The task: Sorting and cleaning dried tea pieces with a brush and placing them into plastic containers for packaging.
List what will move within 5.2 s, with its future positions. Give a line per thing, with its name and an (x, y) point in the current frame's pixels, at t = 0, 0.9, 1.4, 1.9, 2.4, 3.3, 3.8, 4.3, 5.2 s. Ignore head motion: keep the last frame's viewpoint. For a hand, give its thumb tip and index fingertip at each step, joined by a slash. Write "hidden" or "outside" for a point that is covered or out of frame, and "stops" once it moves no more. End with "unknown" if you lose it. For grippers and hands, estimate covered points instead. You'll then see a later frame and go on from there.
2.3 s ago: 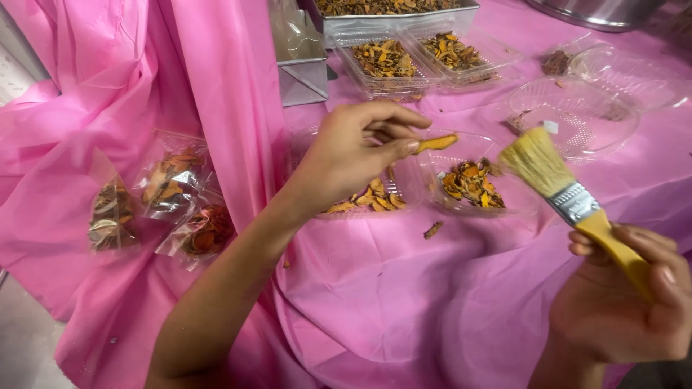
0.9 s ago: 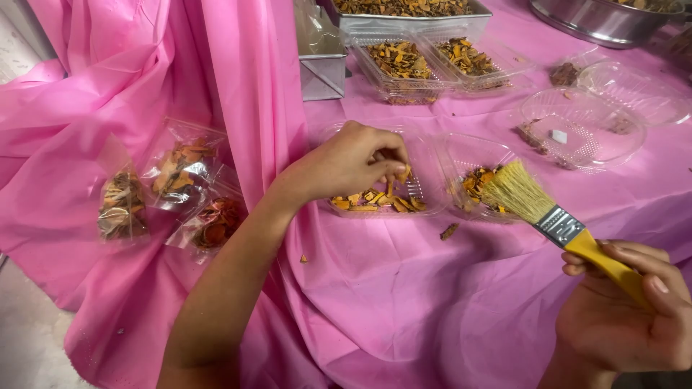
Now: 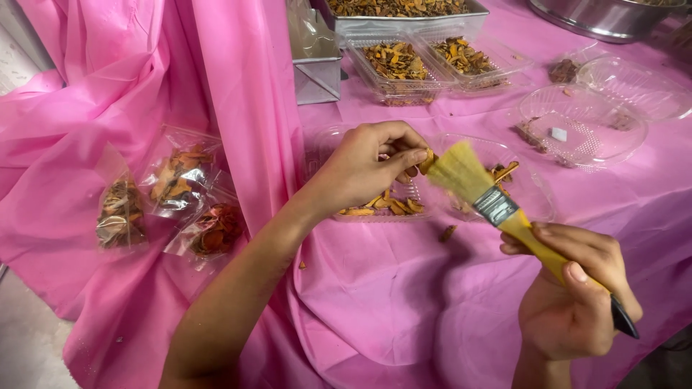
yellow-handled paintbrush: (512, 221) (609, 232) (590, 241) (554, 232) (479, 221) (488, 230) (602, 230) (600, 239) (580, 241)
small orange dried tea piece: (425, 161) (496, 167) hidden hidden hidden hidden hidden hidden hidden
small brownish dried tea piece: hidden hidden hidden (395, 172) (409, 154) (417, 162) (483, 158) hidden hidden
left hand: (425, 158)/(430, 159) (499, 162)/(497, 164) (350, 200)/(367, 188) (384, 186)/(390, 182) (409, 171)/(416, 156) (418, 176)/(423, 166) (470, 165)/(484, 158) (326, 205)/(343, 199) (354, 189)/(355, 197)
right hand: (573, 283)/(540, 248) (687, 292)/(648, 254) (667, 294)/(627, 259) (624, 281)/(586, 250) (543, 260)/(510, 235) (570, 274)/(530, 251) (671, 282)/(639, 254) (672, 288)/(635, 257) (658, 286)/(620, 262)

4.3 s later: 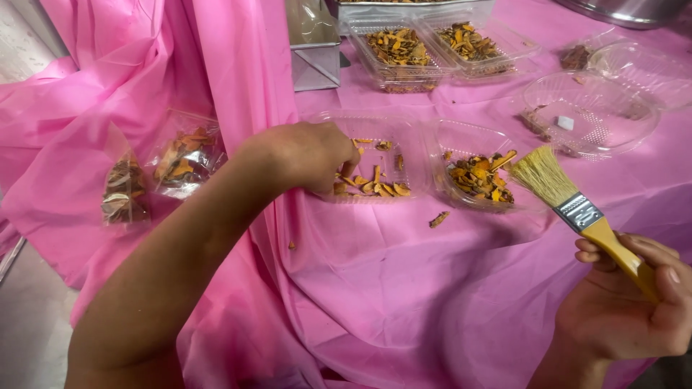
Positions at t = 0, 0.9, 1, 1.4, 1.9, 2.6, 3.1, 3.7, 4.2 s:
yellow-handled paintbrush: (594, 227) (572, 229) (573, 229) (562, 230) (486, 178) (473, 183) (461, 207) (651, 201) (586, 183)
pinch of dried tea slices: hidden hidden hidden (353, 170) (387, 126) (386, 124) (393, 134) (497, 153) hidden
left hand: (318, 188)/(337, 183) (347, 173)/(348, 182) (339, 188)/(352, 181) (342, 174)/(340, 184) (381, 141)/(389, 122) (386, 147)/(390, 137) (389, 150)/(392, 140) (485, 150)/(496, 153) (327, 192)/(362, 150)
right hand: (665, 277)/(629, 245) (649, 275)/(611, 250) (649, 275)/(611, 250) (637, 273)/(600, 250) (539, 215)/(518, 192) (527, 222)/(497, 206) (531, 224)/(499, 211) outside/(688, 227) (631, 215)/(612, 205)

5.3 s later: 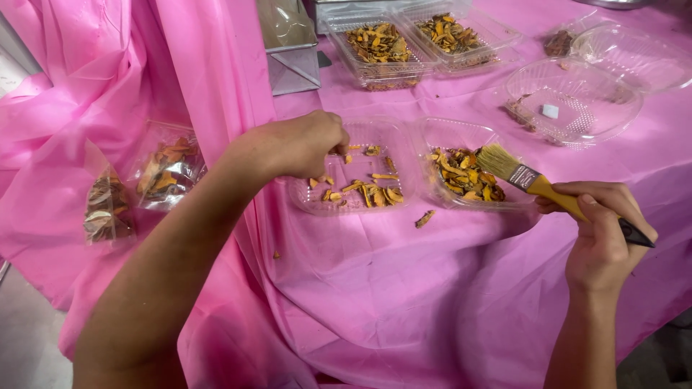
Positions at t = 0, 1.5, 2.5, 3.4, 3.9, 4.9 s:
yellow-handled paintbrush: (538, 185) (533, 186) (551, 169) (426, 203) (593, 174) (543, 162)
pinch of dried tea slices: hidden (377, 186) (376, 141) (375, 141) (482, 119) hidden
left hand: (315, 170)/(342, 159) (366, 188)/(381, 192) (376, 151)/(381, 145) (375, 155)/(383, 151) (474, 121)/(481, 126) (107, 183)/(73, 150)
right hand: (582, 203)/(564, 193) (583, 205)/(565, 196) (604, 194)/(582, 182) (514, 229)/(488, 215) (669, 222)/(637, 197) (554, 180)/(563, 172)

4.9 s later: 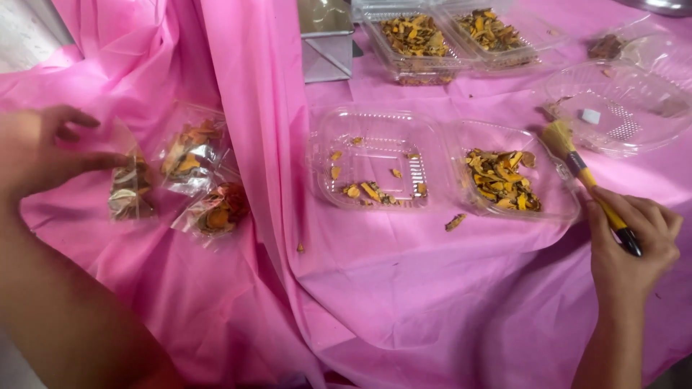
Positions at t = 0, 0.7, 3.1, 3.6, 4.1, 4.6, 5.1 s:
yellow-handled paintbrush: (585, 177) (592, 179) (600, 189) stops
clear zip bag: hidden hidden (360, 17) (456, 81) (523, 131) (404, 108) (409, 135)
left hand: (128, 161)/(96, 125) (280, 13)/(268, 3) outside (379, 60)/outside (453, 113)/(454, 65) (466, 127)/(457, 98) (480, 152)/(483, 133)
right hand: (588, 195)/(600, 187) (596, 217)/(581, 189) unknown

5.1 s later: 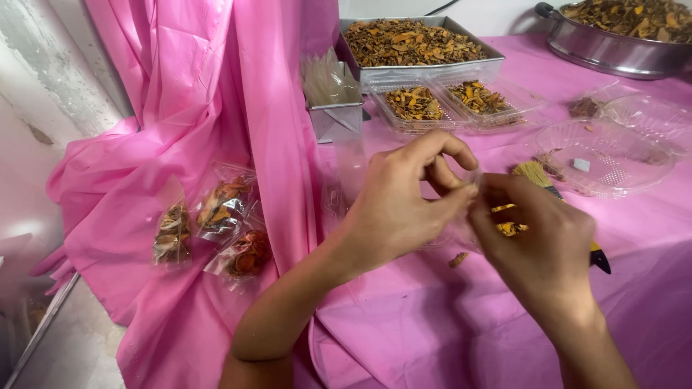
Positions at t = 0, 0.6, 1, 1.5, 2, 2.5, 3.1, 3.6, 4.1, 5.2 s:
clear zip bag: (416, 178) (458, 135) (524, 149) (542, 150) (531, 189) (519, 184) (468, 202) (438, 202) (429, 196) (431, 190)
handful of dried tea pieces: (508, 225) (508, 225) (508, 225) (508, 225) (508, 225) (508, 225) (508, 225) (493, 219) (485, 216) (468, 177)
left hand: (474, 189)/(474, 173) (460, 218)/(483, 219) (471, 182)/(482, 107) (465, 163)/(465, 143) (448, 164)/(444, 167) (462, 176)/(421, 91) (482, 239)/(501, 160) (438, 240)/(462, 166) (450, 220)/(451, 155) (470, 212)/(459, 149)
right hand: (479, 196)/(476, 184) (493, 167)/(485, 133) (544, 171)/(540, 150) (577, 173)/(571, 163) (592, 226)/(581, 197) (566, 190)/(551, 205) (472, 194)/(466, 200) (496, 246)/(472, 196) (490, 228)/(480, 209) (477, 186)/(463, 193)

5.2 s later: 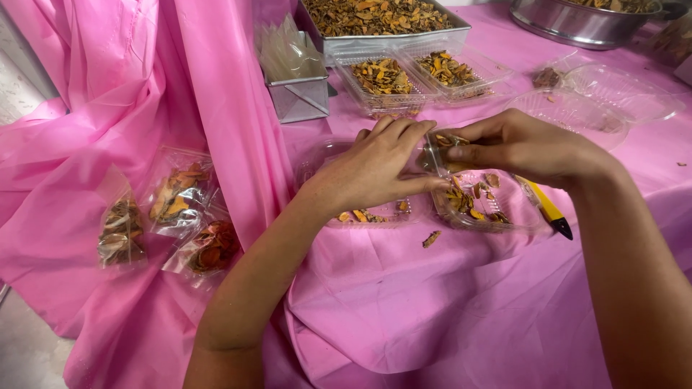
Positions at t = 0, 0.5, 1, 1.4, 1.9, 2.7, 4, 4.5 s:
clear zip bag: (405, 168) (411, 170) (409, 171) (410, 168) (403, 168) (408, 174) (420, 171) (422, 166)
handful of dried tea pieces: (446, 151) (413, 171) (406, 172) (409, 170) (397, 172) (404, 174) (405, 176) (405, 169)
handful of dried tea pieces: (467, 199) (467, 199) (463, 193) (459, 190) (454, 197) hidden (476, 121) (483, 130)
right hand: (452, 161)/(438, 168) (464, 162)/(442, 152) (471, 183)/(467, 191) (452, 149)/(458, 158) (450, 166)/(447, 173) (445, 214)/(448, 236) (487, 81)/(477, 104) (489, 110)/(481, 105)

